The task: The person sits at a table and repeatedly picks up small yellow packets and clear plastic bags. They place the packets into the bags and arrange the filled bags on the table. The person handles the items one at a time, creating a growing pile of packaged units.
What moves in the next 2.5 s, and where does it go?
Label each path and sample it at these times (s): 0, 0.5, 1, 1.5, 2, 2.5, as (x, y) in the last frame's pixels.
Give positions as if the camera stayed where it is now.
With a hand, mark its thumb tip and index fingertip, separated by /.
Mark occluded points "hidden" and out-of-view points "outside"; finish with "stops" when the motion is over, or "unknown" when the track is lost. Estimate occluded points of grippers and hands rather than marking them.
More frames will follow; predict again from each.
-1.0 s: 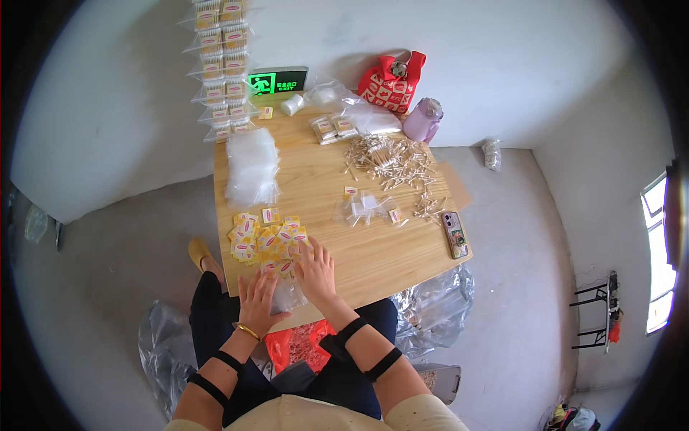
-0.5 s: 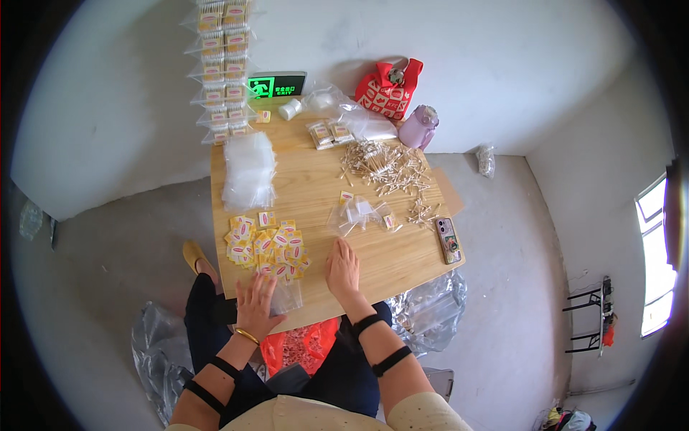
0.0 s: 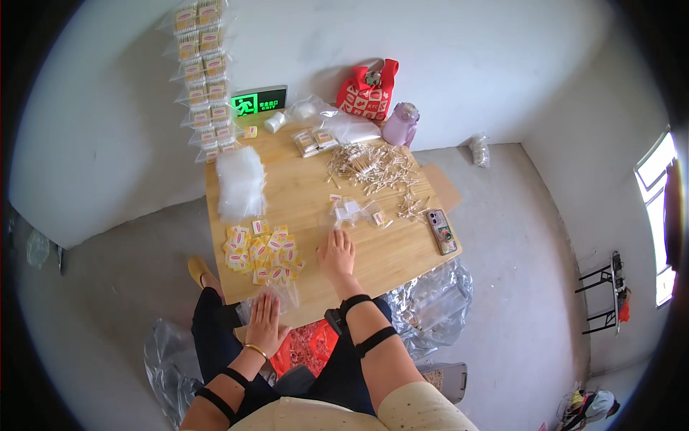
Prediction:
small clear bag with yellow label: (337, 208) (337, 208) (337, 208) (333, 209) (306, 226) (303, 224)
small clear bag with yellow label: (353, 209) (353, 209) (353, 209) (350, 214) (350, 258) (350, 261)
left hand: (288, 328)/(275, 297) (282, 291)/(276, 273) (261, 307)/(253, 291) (251, 316)/(243, 298) (300, 299)/(292, 283) (276, 317)/(268, 303)
right hand: (321, 249)/(330, 230) (303, 305)/(296, 291) (306, 288)/(310, 272) (337, 225)/(341, 215) (351, 259)/(354, 253) (306, 247)/(299, 234)

